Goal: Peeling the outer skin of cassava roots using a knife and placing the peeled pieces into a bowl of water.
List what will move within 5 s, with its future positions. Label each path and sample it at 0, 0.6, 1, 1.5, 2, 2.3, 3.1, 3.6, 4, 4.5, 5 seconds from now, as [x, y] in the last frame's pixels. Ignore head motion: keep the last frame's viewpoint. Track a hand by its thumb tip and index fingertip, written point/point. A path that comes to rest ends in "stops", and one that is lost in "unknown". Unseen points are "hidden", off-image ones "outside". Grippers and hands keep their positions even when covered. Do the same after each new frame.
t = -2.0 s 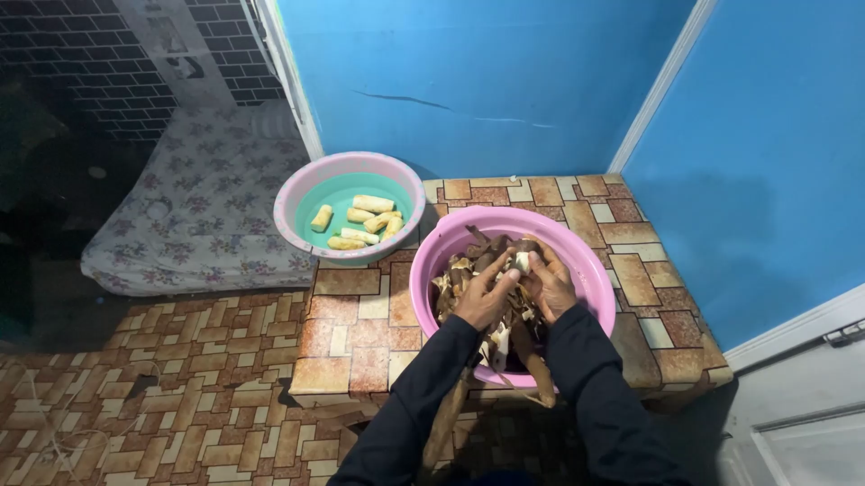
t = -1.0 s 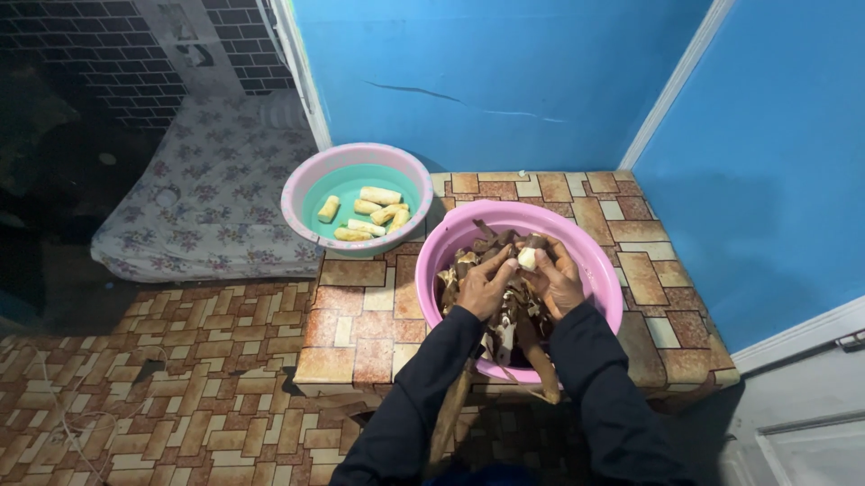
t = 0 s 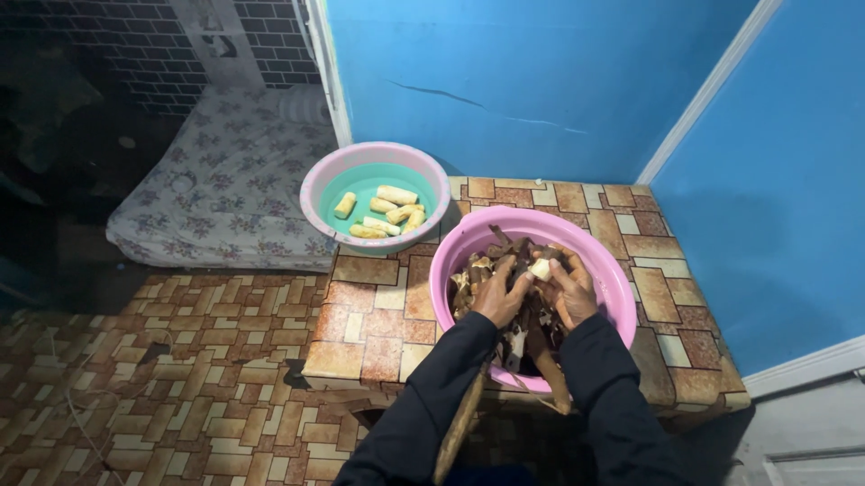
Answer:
left hand: [530, 275]/[515, 259] [528, 275]/[517, 264] [529, 272]/[516, 262] [528, 270]/[513, 261] [529, 273]/[517, 262] [530, 273]/[517, 262] [545, 274]/[540, 248] [546, 277]/[538, 254] [537, 266]/[534, 252] [531, 267]/[522, 254] [532, 270]/[524, 255]

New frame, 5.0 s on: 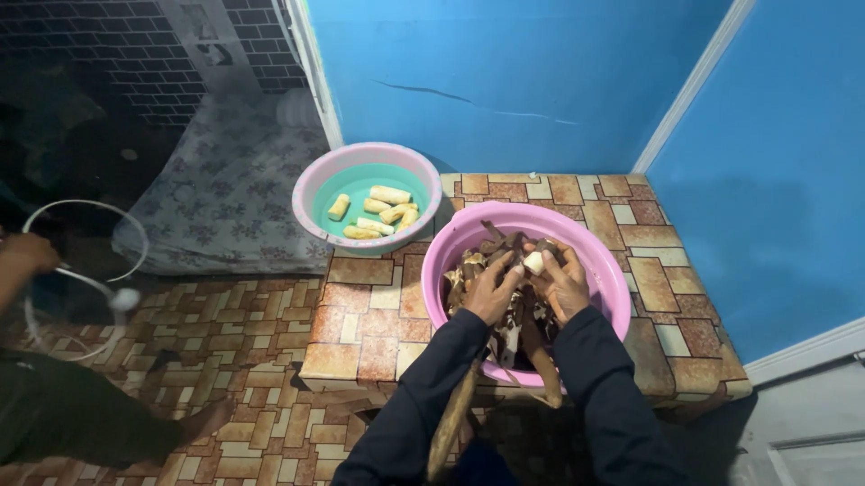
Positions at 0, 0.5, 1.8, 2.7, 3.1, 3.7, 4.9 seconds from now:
right hand: [543, 251]/[547, 242] [543, 251]/[544, 242] [539, 255]/[541, 245] [543, 251]/[546, 240] [544, 247]/[542, 237] [538, 255]/[543, 245] [532, 269]/[562, 256]

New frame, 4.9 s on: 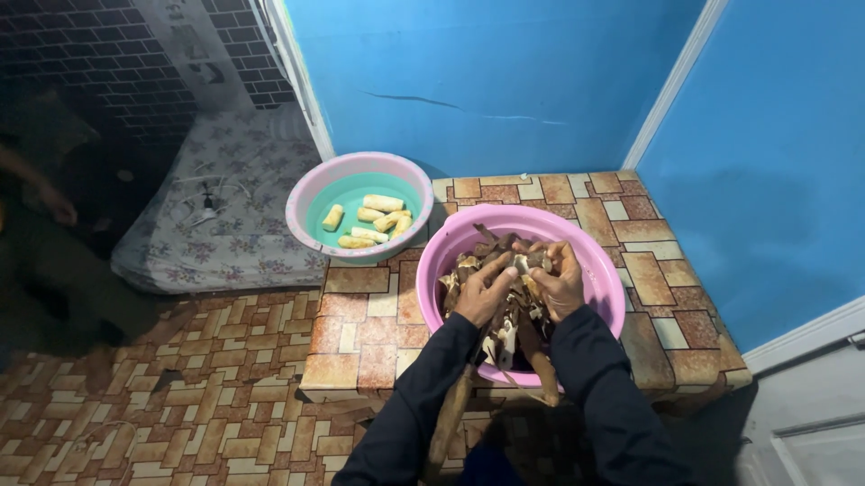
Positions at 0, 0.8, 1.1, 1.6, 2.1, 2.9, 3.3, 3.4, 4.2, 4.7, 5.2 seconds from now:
long knife with wooden handle: [473, 359] [471, 359] [472, 359] [473, 360] [472, 359] [475, 357] [473, 356] [472, 347] [482, 323] [483, 332] [486, 340]
left hand: [510, 268]/[505, 252] [513, 271]/[507, 255] [511, 270]/[505, 260] [509, 269]/[503, 253] [513, 270]/[506, 256] [510, 271]/[503, 259] [504, 268]/[501, 261] [508, 268]/[511, 271] [511, 246]/[516, 257] [518, 253]/[519, 242] [526, 258]/[525, 247]
right hand: [520, 269]/[548, 255] [523, 271]/[551, 260] [532, 255]/[548, 242] [543, 244]/[544, 241] [544, 244]/[547, 244] [551, 246]/[555, 248] [552, 251]/[555, 252] [546, 250]/[550, 250] [543, 230]/[543, 235] [537, 238]/[542, 233] [546, 235]/[543, 230]

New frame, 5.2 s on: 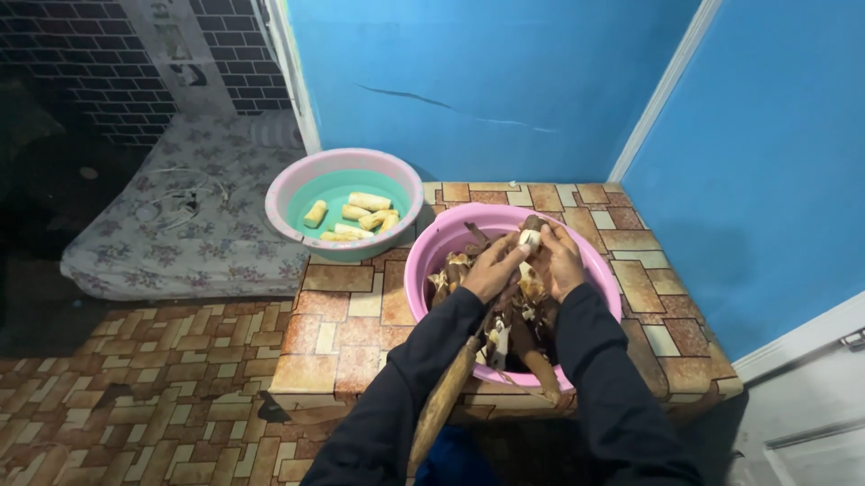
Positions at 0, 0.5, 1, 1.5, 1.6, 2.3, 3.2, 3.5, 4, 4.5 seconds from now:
long knife with wooden handle: [478, 332] [480, 338] [480, 337] [480, 336] [480, 339] [469, 327] [474, 329] [475, 331] [472, 329] [472, 300]
partly peeled cassava piece: [528, 247] [526, 252] [527, 251] [522, 250] [522, 250] [519, 248] [524, 246] [523, 248] [525, 233] [533, 215]
left hand: [524, 245]/[522, 236] [538, 258]/[521, 230] [533, 257]/[520, 234] [533, 254]/[513, 231] [533, 253]/[517, 230] [510, 235]/[513, 224] [512, 239]/[502, 230] [513, 241]/[505, 232] [515, 229]/[509, 220] [518, 211]/[518, 206]
right hand: [543, 224]/[539, 220] [535, 226]/[530, 221] [532, 228]/[525, 225] [527, 226]/[522, 222] [529, 228]/[522, 224] [533, 229]/[529, 225] [539, 225]/[543, 221] [539, 227]/[543, 222] [543, 215]/[547, 214] [546, 196]/[548, 197]

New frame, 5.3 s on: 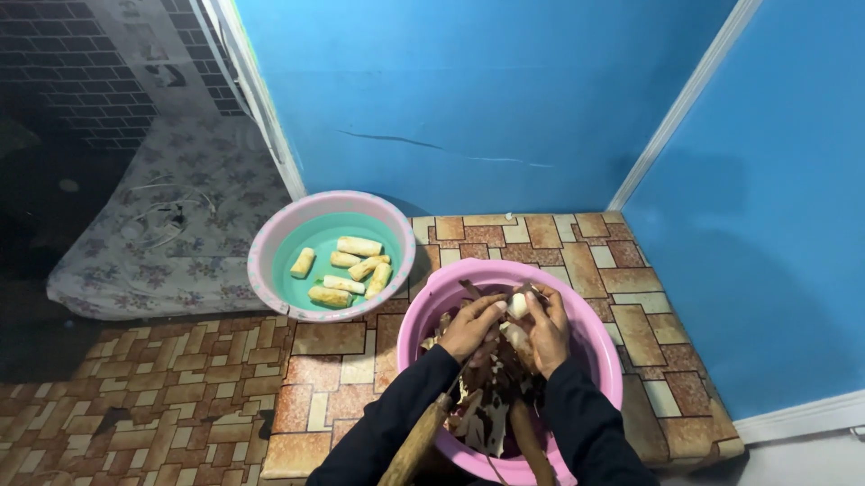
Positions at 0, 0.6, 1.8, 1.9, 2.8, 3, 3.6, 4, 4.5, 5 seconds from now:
left hand: [503, 306]/[508, 299] [503, 308]/[508, 301] [505, 308]/[511, 299] [505, 308]/[512, 300] [506, 308]/[511, 301] [505, 308]/[511, 301] [506, 309]/[511, 300] [506, 310]/[511, 300] [503, 301]/[504, 289] [491, 292]/[490, 283]

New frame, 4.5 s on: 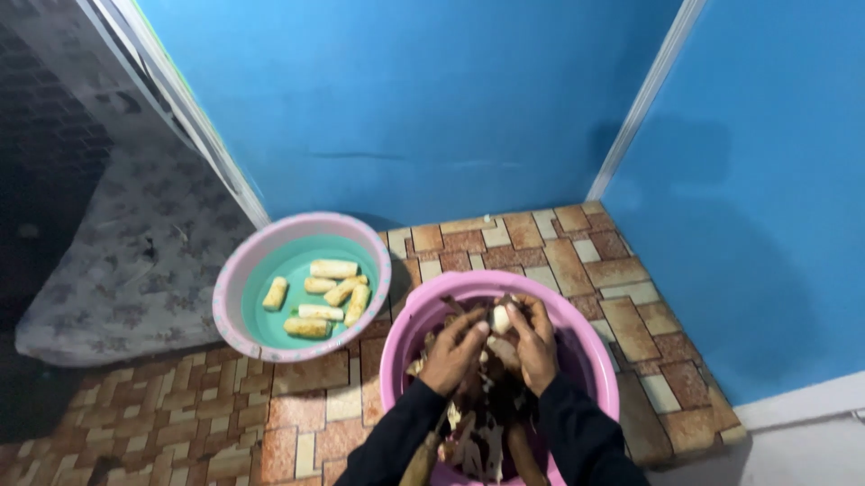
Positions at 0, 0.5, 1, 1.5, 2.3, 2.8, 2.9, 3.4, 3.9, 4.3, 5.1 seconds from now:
long knife with wooden handle: [438, 425] [431, 405] [440, 416] [442, 401] [450, 429] [451, 429] [450, 430] [466, 409] [455, 421] stops
left hand: [484, 323]/[485, 308] [472, 312]/[471, 301] [474, 326]/[470, 309] [476, 315]/[479, 323] [498, 346]/[497, 324] [499, 348]/[498, 324] [500, 348]/[500, 328] [498, 329]/[505, 336] [495, 340]/[500, 346] [490, 333]/[490, 351] [495, 342]/[496, 329]

